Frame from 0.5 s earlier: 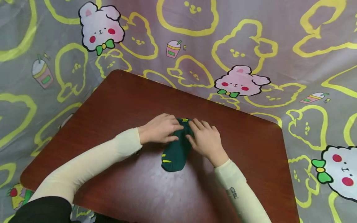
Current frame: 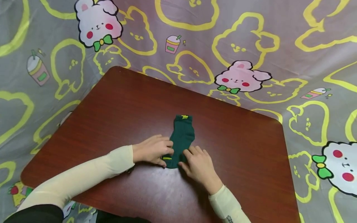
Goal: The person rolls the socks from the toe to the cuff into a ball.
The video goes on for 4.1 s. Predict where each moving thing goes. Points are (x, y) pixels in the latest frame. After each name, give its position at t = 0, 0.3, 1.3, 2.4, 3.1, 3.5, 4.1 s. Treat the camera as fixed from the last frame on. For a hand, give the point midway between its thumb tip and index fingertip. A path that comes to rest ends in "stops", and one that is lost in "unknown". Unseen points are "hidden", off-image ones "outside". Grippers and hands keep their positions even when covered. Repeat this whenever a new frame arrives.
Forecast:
dark green socks with yellow marks: (181, 141) (181, 141) (183, 136) stops
left hand: (167, 163) (167, 164) (171, 152) (175, 147) (175, 145) (175, 144) (173, 150)
right hand: (182, 160) (179, 164) (180, 156) (183, 153) (183, 147) (183, 151) (181, 151)

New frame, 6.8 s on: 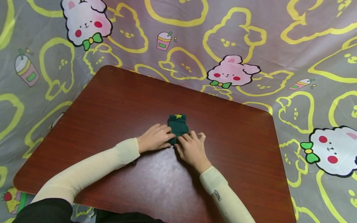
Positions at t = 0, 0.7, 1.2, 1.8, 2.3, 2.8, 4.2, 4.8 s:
left hand: (172, 142) (172, 139) (173, 136) (173, 134) (174, 132) (174, 132) (174, 132) (175, 128)
right hand: (177, 142) (178, 142) (179, 141) (180, 135) (182, 132) (179, 133) (182, 133) (182, 129)

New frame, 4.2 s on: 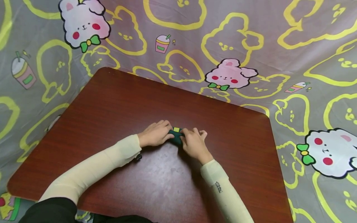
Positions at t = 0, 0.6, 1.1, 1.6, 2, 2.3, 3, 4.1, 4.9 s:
dark green socks with yellow marks: (176, 136) (176, 137) (175, 138) (174, 138) (174, 137) (174, 137) (182, 123) (180, 122) (179, 127)
left hand: (173, 134) (174, 131) (173, 133) (172, 136) (173, 134) (172, 134) (175, 122) (180, 122) (181, 127)
right hand: (180, 135) (180, 132) (179, 133) (178, 136) (178, 135) (179, 133) (185, 125) stops

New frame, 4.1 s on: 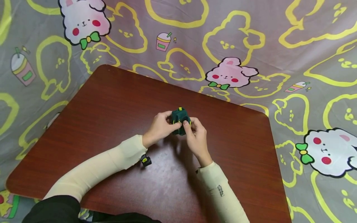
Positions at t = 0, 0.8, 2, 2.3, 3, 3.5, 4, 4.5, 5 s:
dark green socks with yellow marks: (180, 121) (180, 125) (178, 131) (179, 131) (179, 133) (179, 132) (179, 132) (177, 131) (175, 121)
left hand: (180, 120) (182, 126) (179, 131) (178, 130) (177, 129) (179, 127) (178, 130) (177, 127) (174, 114)
right hand: (184, 122) (184, 124) (184, 124) (184, 123) (186, 125) (186, 124) (187, 124) (185, 133) (184, 128)

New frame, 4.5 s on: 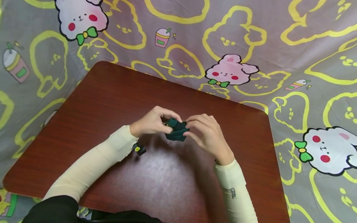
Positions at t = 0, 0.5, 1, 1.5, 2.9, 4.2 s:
dark green socks with yellow marks: (176, 130) (174, 120) (175, 115) (178, 111) (189, 112) hidden
left hand: (176, 126) (174, 112) (171, 108) (175, 105) (182, 108) unknown
right hand: (184, 132) (183, 126) (181, 129) (183, 123) (205, 114) unknown

